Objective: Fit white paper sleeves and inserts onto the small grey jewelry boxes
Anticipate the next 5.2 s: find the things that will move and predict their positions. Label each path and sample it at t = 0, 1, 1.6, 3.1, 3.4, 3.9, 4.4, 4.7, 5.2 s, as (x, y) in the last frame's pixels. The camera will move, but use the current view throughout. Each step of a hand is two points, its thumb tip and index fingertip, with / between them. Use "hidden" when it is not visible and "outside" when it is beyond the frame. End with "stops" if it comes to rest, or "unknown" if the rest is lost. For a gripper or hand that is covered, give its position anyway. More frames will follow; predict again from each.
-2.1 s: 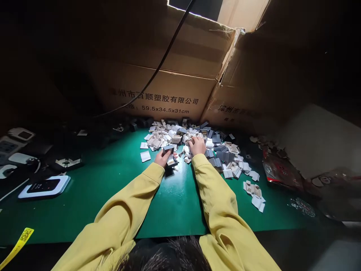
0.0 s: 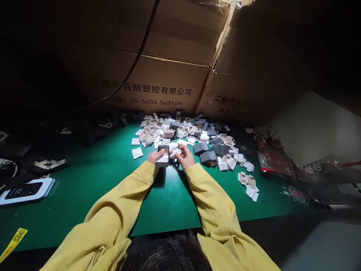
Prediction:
right hand: (174, 153)/(176, 144) (174, 155)/(176, 146) (176, 157)/(175, 146) (172, 160)/(171, 148) (172, 161)/(170, 149) (175, 158)/(174, 149) (178, 150)/(177, 146) (176, 152)/(177, 146) (172, 159)/(172, 151)

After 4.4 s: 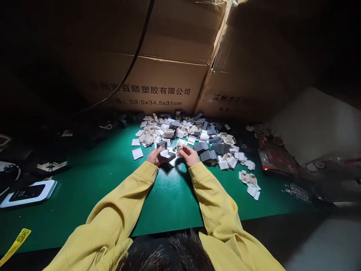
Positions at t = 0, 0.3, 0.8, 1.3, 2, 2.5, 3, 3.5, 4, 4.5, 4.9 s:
small grey jewelry box: (163, 151) (167, 153) (168, 154) (169, 154) (166, 152) (163, 151) (164, 151) (164, 151) (168, 152) (169, 152) (171, 152)
white paper insert: (178, 149) (178, 149) (175, 153) (176, 155) (173, 155) (169, 152) (169, 152) (170, 153) (172, 155) (174, 157) (175, 158)
left hand: (163, 146)/(166, 147) (168, 150)/(169, 150) (170, 153)/(170, 149) (172, 155)/(170, 148) (170, 152)/(168, 147) (163, 147)/(166, 148) (163, 147)/(165, 147) (165, 148)/(165, 146) (169, 154)/(170, 147) (170, 153)/(173, 150) (172, 155)/(174, 149)
right hand: (178, 150)/(177, 146) (176, 151)/(176, 145) (172, 159)/(172, 151) (172, 162)/(172, 153) (171, 161)/(170, 157) (169, 162)/(168, 154) (170, 161)/(168, 156) (174, 159)/(170, 156) (169, 159)/(171, 153) (170, 160)/(169, 156) (170, 160)/(170, 158)

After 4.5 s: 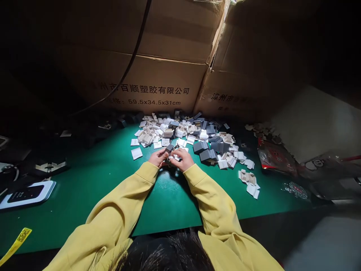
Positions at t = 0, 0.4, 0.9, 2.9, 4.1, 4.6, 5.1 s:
white paper insert: (174, 157) (174, 158) (174, 154) (166, 153) (174, 157) (172, 159) (170, 160)
left hand: (169, 153)/(172, 150) (171, 154)/(174, 149) (171, 154)/(174, 151) (162, 145)/(166, 149) (174, 160)/(172, 154) (171, 158)/(171, 150) (170, 159)/(172, 154)
right hand: (170, 159)/(169, 156) (170, 160)/(169, 158) (168, 161)/(168, 159) (170, 158)/(167, 153) (174, 152)/(174, 156) (174, 156)/(175, 160) (175, 157)/(171, 154)

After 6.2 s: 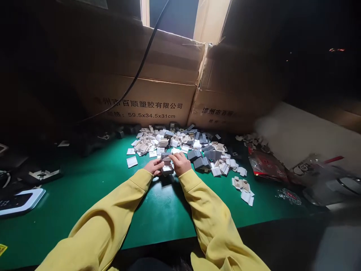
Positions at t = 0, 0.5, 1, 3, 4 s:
left hand: (166, 163)/(168, 161) (167, 163)/(167, 164) (168, 166)/(170, 166) (163, 165)/(167, 154) (190, 146)/(197, 135)
right hand: (172, 159)/(167, 157) (170, 159)/(169, 160) (170, 160)/(171, 160) (168, 161)/(168, 158) (206, 147)/(214, 138)

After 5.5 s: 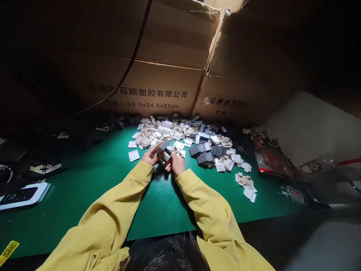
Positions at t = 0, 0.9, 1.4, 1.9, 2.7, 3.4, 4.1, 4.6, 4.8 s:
small grey jewelry box: (164, 151) (136, 140) (134, 140) (147, 143) (154, 148) (152, 147) (152, 146) (159, 153) (160, 153)
white paper insert: hidden hidden hidden (162, 150) (159, 159) (157, 157) (162, 153) (165, 151) (162, 153)
left hand: (163, 154)/(162, 144) (129, 138)/(142, 137) (129, 139)/(142, 138) (142, 142)/(153, 143) (148, 144)/(155, 145) (146, 144)/(156, 144) (145, 144)/(157, 145) (156, 149)/(161, 149) (158, 150)/(163, 150)

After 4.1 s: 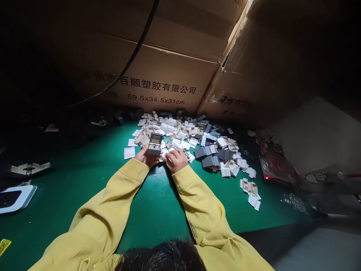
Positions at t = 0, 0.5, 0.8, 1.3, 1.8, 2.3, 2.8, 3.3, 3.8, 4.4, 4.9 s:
small grey jewelry box: (155, 145) (162, 154) (164, 155) (165, 155) (165, 155) (163, 153) (145, 142) (147, 143) (158, 147) (165, 155) (166, 156)
white paper insert: (165, 154) (170, 153) (165, 155) (164, 157) (164, 158) (164, 158) (145, 144) (147, 144) (158, 149) (164, 157) (165, 158)
left hand: (147, 143)/(160, 145) (159, 150)/(164, 150) (161, 152)/(167, 151) (164, 155)/(167, 152) (161, 158)/(168, 152) (160, 151)/(163, 148) (138, 140)/(151, 138) (141, 141)/(153, 139) (152, 145)/(162, 147) (161, 152)/(167, 153) (162, 153)/(168, 155)
right hand: (163, 157)/(164, 156) (169, 152)/(167, 151) (166, 155)/(163, 154) (163, 156)/(163, 156) (161, 157)/(164, 155) (171, 157)/(162, 151) (170, 152)/(163, 147) (162, 149)/(162, 147) (176, 147)/(173, 146) (170, 151)/(167, 151) (172, 150)/(173, 146)

